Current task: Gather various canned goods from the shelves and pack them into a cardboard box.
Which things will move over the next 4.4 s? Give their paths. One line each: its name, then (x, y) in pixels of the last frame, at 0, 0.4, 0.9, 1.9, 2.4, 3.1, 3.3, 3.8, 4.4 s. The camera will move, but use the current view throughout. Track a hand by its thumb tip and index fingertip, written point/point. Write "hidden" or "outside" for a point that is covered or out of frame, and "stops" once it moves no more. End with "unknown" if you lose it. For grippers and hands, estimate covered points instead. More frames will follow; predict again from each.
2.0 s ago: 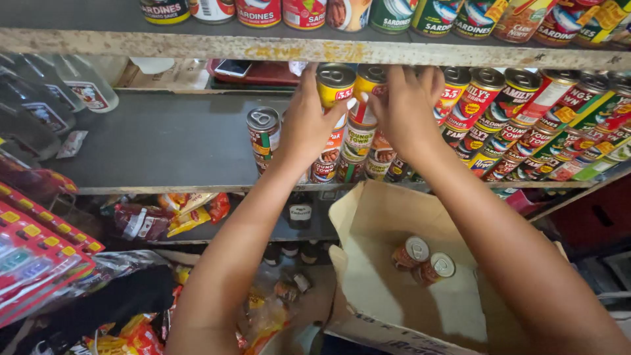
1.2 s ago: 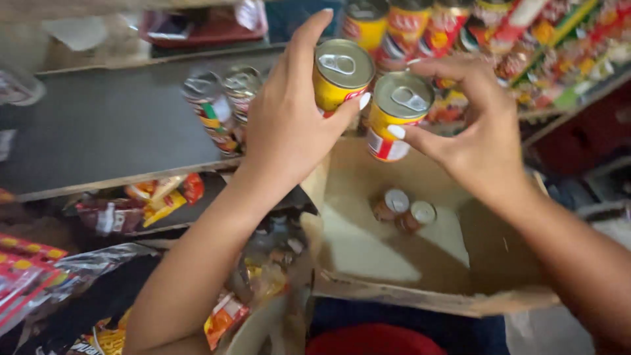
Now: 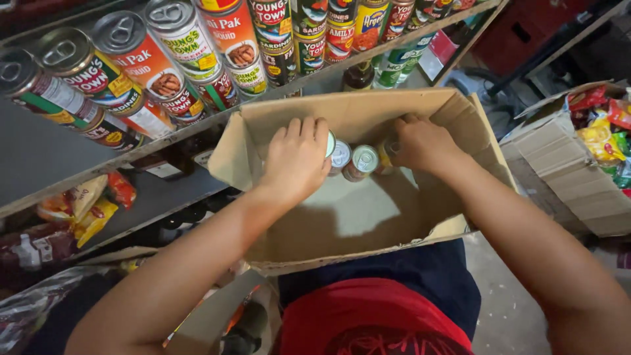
yellow 555 can: (324, 147) (320, 155) (312, 167) (296, 190) stops
yellow 555 can: (390, 154) (392, 151) (387, 165) (375, 206) stops
left hand: (325, 162)/(319, 127) (311, 159)/(314, 140) (316, 164)/(321, 145) (341, 179)/(341, 173) (334, 136)/(340, 124) (205, 23)/outside outside outside (207, 30)/outside
right hand: (397, 162)/(402, 129) (396, 161)/(401, 132) (381, 148)/(383, 140) (356, 168)/(362, 184) (378, 185)/(356, 181) outside outside outside (309, 17)/outside

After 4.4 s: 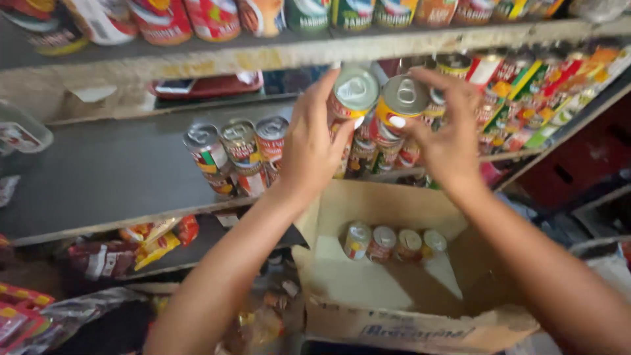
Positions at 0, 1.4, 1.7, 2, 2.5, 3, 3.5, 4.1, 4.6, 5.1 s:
yellow 555 can: (353, 97) hidden (342, 313) (347, 329) (362, 249) hidden hidden (358, 246) stops
yellow and red 555 can: (398, 106) (454, 265) (463, 284) (480, 318) (470, 285) (459, 279) (456, 274) (472, 266) stops
left hand: (353, 122)/(331, 71) (336, 248)/(343, 229) (334, 301)/(345, 275) (336, 332)/(351, 311) (343, 246)/(352, 233) (350, 243)/(354, 234) (346, 245)/(354, 231) (365, 253)/(370, 242) (392, 289)/(400, 264) (389, 296)/(396, 277)
right hand: (404, 127)/(420, 78) (464, 281)/(470, 256) (481, 296)/(484, 275) (503, 324)/(503, 305) (474, 302)/(485, 280) (466, 283)/(473, 270) (477, 276)/(470, 257) (454, 293)/(443, 279) (447, 306)/(424, 268) (456, 318)/(432, 295)

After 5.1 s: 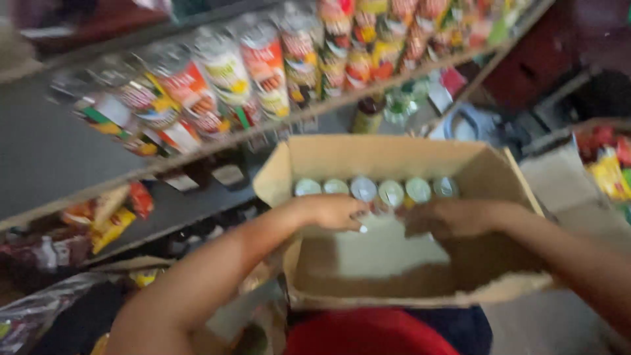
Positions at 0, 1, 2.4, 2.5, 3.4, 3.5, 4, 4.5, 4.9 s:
red Family's sardine can: hidden outside (422, 198) (423, 200) (437, 217) (437, 218) (444, 221) (455, 224) (455, 224)
left hand: (362, 230)/(369, 209) outside (425, 204)/(415, 162) (425, 212)/(417, 168) (387, 221)/(394, 212) (388, 223)/(395, 213) (387, 229)/(391, 216) (396, 206)/(391, 190) outside
right hand: (432, 236)/(406, 219) outside (423, 216)/(404, 158) (424, 225)/(403, 165) (442, 231)/(429, 198) (437, 227)/(430, 204) (434, 229)/(433, 195) (417, 202)/(405, 175) (415, 20)/outside

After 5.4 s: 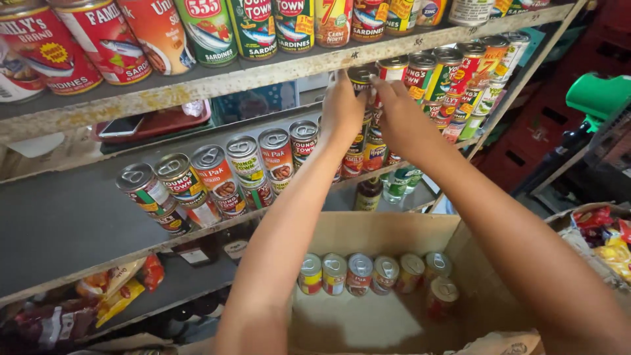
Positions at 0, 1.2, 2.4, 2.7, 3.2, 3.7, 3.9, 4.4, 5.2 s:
black Family's sardine can: (361, 87) (428, 312) (412, 323) (425, 317) stops
red can with white panel: (392, 73) (392, 73) (392, 73) (392, 73) (392, 73) (396, 93) (404, 88) (427, 122) (406, 316)
left hand: (370, 88)/(347, 68) (394, 316)/(400, 296) (384, 319)/(391, 313) (383, 307)/(387, 306) (387, 211)/(388, 197) (395, 100)/(379, 74) (404, 85)/(391, 68) (409, 135)/(397, 96) (390, 346)/(391, 297)
right hand: (384, 115)/(373, 74) (441, 332)/(411, 293) (431, 340)/(404, 310) (426, 305)/(411, 279) (417, 196)/(406, 170) (413, 113)/(405, 74) (412, 109)/(410, 71) (423, 152)/(433, 97) (409, 337)/(388, 279)

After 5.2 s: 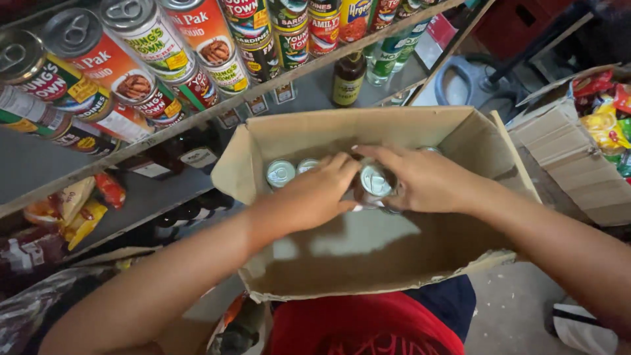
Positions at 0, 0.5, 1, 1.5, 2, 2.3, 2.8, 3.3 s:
red can with white panel: (375, 184) (372, 206) (368, 199) (377, 190) stops
Young's Town sardine can: outside outside outside outside outside outside outside (372, 132)
left hand: (359, 211)/(360, 163) (333, 224)/(343, 188) (334, 220)/(343, 190) (354, 176)/(360, 150) outside outside outside (371, 150)/(355, 110)
right hand: (379, 201)/(356, 145) (388, 222)/(356, 197) (385, 203)/(361, 202) (391, 203)/(364, 177) outside outside outside (364, 163)/(361, 104)

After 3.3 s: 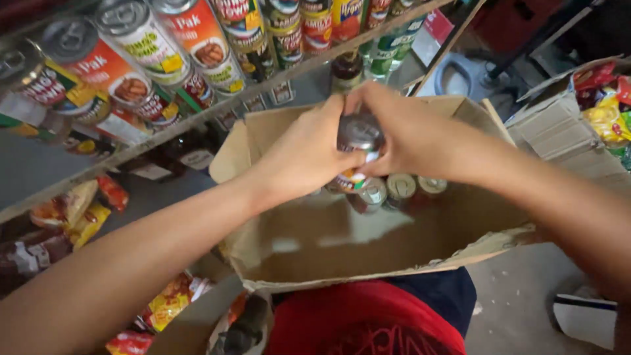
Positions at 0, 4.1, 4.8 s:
yellow 555 can: hidden (328, 296) (311, 270)
yellow 555 can: hidden (286, 243) (313, 200)
yellow 555 can: hidden (337, 317) (302, 296)
yellow and red 555 can: hidden (267, 229) (309, 179)
red Family's sardine can: (430, 189) (285, 220) (326, 187)
black Family's sardine can: (399, 190) (302, 234) (331, 205)
red can with white panel: (371, 195) (318, 249) (332, 228)
Young's Town sardine can: (357, 150) (332, 266) (330, 250)
open cardboard box: (365, 197) (344, 249) (354, 234)
beige plastic chair: hidden outside (229, 239)
left hand: (365, 157)/(347, 116) outside outside

